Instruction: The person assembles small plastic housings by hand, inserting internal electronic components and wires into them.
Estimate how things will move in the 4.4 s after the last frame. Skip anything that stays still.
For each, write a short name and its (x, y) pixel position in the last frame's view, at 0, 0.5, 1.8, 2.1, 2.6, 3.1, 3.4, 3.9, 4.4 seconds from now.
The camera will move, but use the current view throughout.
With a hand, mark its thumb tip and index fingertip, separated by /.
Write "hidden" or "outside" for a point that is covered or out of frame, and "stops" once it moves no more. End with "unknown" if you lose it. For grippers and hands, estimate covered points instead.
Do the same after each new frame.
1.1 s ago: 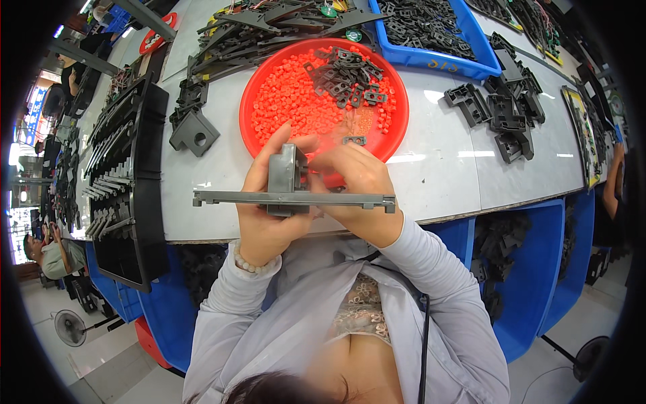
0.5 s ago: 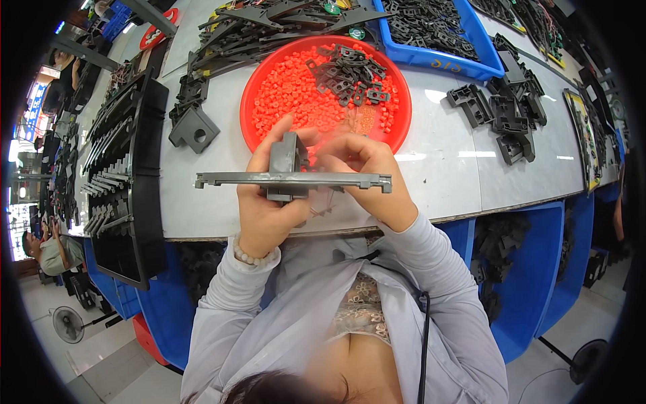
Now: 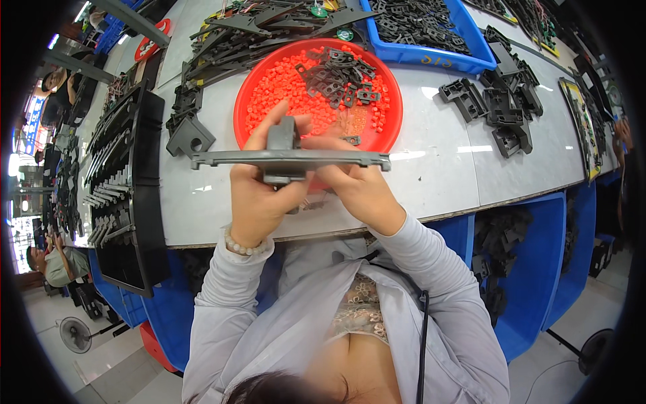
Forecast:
gray plastic housing assembly with long plate and wires: (285, 156) (280, 157) (251, 174) (250, 186) (249, 189) (253, 192) (250, 197) (254, 206) (253, 209)
left hand: (313, 177)/(284, 104) (306, 172)/(280, 103) (270, 185)/(247, 114) (244, 204)/(254, 117) (256, 199)/(246, 128) (267, 191)/(240, 136) (267, 191)/(244, 138) (277, 198)/(242, 142) (279, 202)/(248, 143)
right hand: (317, 161)/(305, 142) (314, 172)/(310, 145) (309, 209)/(303, 177) (303, 236)/(283, 227) (319, 210)/(308, 213) (330, 221)/(332, 195) (311, 209)/(310, 190) (313, 206)/(318, 195) (315, 203)/(315, 188)

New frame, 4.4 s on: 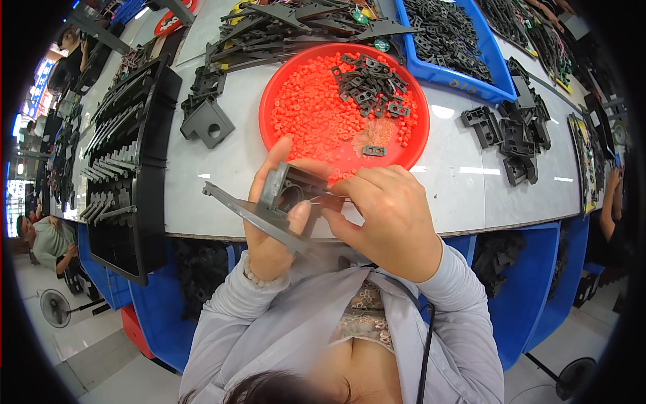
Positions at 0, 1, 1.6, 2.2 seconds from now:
gray plastic housing assembly with long plate and wires: (280, 207) (274, 217) (269, 217) (268, 221)
left hand: (311, 204)/(283, 138) (301, 207)/(272, 148) (295, 210)/(269, 146) (301, 217)/(271, 151)

